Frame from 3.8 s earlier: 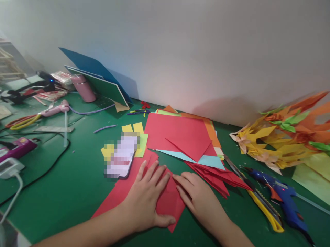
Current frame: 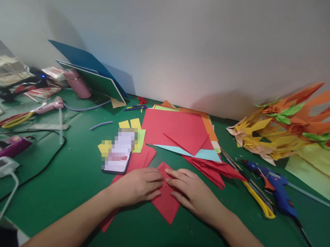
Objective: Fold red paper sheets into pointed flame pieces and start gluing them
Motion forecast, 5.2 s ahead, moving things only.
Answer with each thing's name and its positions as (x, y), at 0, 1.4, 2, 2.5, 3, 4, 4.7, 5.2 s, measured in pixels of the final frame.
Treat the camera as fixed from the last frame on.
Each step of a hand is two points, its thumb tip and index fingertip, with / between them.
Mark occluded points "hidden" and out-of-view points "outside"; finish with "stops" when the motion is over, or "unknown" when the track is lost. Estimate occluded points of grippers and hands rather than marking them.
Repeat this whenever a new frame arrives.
left hand: (164, 191)/(165, 188) (160, 186)/(166, 187) (158, 172)/(161, 175) (161, 171)/(161, 173) (154, 174)/(159, 174) (141, 181)/(161, 174) (152, 178)/(159, 176) (160, 172)/(162, 173)

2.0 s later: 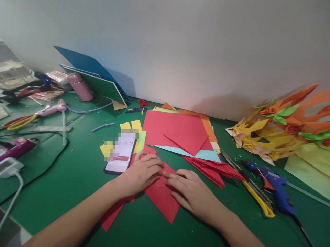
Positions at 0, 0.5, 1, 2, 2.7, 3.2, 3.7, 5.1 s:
left hand: (159, 173)/(162, 175) (162, 171)/(162, 173) (155, 174)/(160, 175) (143, 181)/(162, 174) (153, 178)/(160, 176) (161, 172)/(163, 173) (161, 172)/(165, 171) (165, 178)/(168, 180)
right hand: (171, 191)/(164, 185) (171, 190)/(164, 186) (171, 190)/(163, 185) (172, 190)/(163, 185) (172, 191)/(163, 186) (173, 190)/(165, 186) (172, 190)/(164, 185) (184, 167)/(179, 168)

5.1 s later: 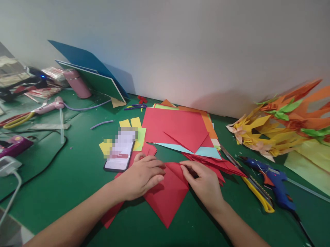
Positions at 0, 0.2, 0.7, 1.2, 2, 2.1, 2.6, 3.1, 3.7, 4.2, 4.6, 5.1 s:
left hand: (165, 176)/(168, 177) (168, 184)/(168, 177) (170, 189)/(170, 175) (170, 190)/(169, 176) (170, 191)/(172, 171) (170, 191)/(172, 171) (169, 191)/(172, 171) (168, 190)/(171, 171) (167, 188)/(170, 167) (167, 186)/(170, 167) (166, 186)/(168, 171) (166, 186)/(171, 171)
right hand: (184, 165)/(179, 166) (184, 166)/(178, 166) (183, 172)/(174, 171) (182, 176)/(173, 173) (183, 176)/(173, 175) (183, 176)/(172, 174) (183, 176)/(173, 174) (183, 176)/(174, 175) (180, 173)/(170, 165) (187, 171)/(180, 171) (178, 171)/(177, 172) (180, 173)/(177, 173)

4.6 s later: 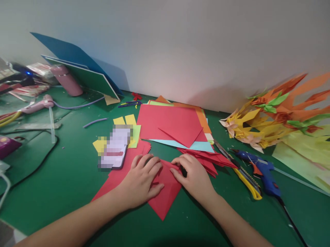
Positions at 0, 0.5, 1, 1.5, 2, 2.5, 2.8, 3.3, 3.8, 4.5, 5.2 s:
red paper being folded: (166, 188) (166, 188) (164, 191) (162, 193) stops
left hand: (162, 181)/(164, 167) (161, 182)/(166, 167) (161, 181)/(163, 170) (155, 175)/(167, 170) (147, 159)/(149, 156) (148, 162)/(147, 157) (150, 163)/(149, 157) (149, 164)/(151, 166) (150, 167)/(153, 175) (148, 169)/(153, 176) (147, 170)/(151, 177)
right hand: (173, 167)/(172, 167) (174, 168)/(172, 168) (166, 177)/(164, 174) (169, 175)/(166, 178) (168, 173)/(162, 163) (170, 177)/(158, 177) (174, 176)/(162, 179) (170, 175)/(160, 176) stops

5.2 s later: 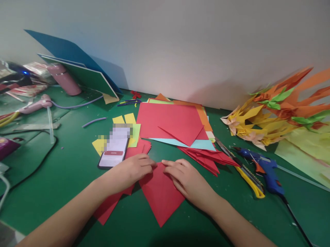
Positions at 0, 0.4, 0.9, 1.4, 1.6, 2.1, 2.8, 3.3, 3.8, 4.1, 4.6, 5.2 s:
red paper being folded: (161, 191) (161, 191) (162, 191) (161, 191) (161, 191) (160, 192) (161, 192) (163, 193) (164, 170) (165, 176) (162, 176) (164, 180)
left hand: (147, 169)/(151, 177) (149, 169)/(152, 177) (145, 172)/(153, 177) (151, 171)/(156, 172) (151, 170)/(154, 172) (150, 169)/(145, 168) (155, 183)/(156, 180) (152, 192)/(152, 185) (150, 166)/(149, 159) (142, 165)/(149, 171) (143, 181)/(153, 181) (164, 211)/(167, 165)
right hand: (171, 175)/(161, 174) (171, 175)/(161, 174) (171, 175)/(161, 174) (172, 174)/(162, 170) (173, 173)/(162, 169) (172, 172)/(163, 162) (173, 172)/(162, 162) (174, 169)/(166, 164) (177, 163)/(172, 166) (188, 168)/(174, 168) (181, 177)/(167, 175) (167, 197)/(167, 173)

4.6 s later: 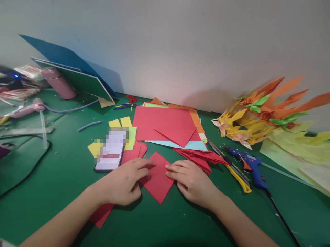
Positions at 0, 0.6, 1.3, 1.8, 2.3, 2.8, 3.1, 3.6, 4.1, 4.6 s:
red paper being folded: (158, 177) (160, 182) (161, 168) (160, 167) (158, 167) (159, 172) (160, 174) (170, 175) (173, 173) (172, 175)
left hand: (139, 183)/(150, 183) (161, 212)/(163, 167) (147, 172)/(152, 171) (147, 169)/(148, 173) (145, 170)/(147, 167) (141, 173)/(153, 162) (145, 173)/(159, 162) (159, 179)/(159, 168) (156, 171)/(152, 170) (153, 173)/(148, 176)
right hand: (176, 177)/(163, 176) (164, 197)/(163, 174) (176, 176)/(168, 174) (176, 172)/(165, 169) (171, 171)/(165, 163) (170, 174)/(166, 169) (173, 176)/(169, 173) (172, 171)/(168, 176) (176, 168)/(172, 172) (175, 171)/(172, 177)

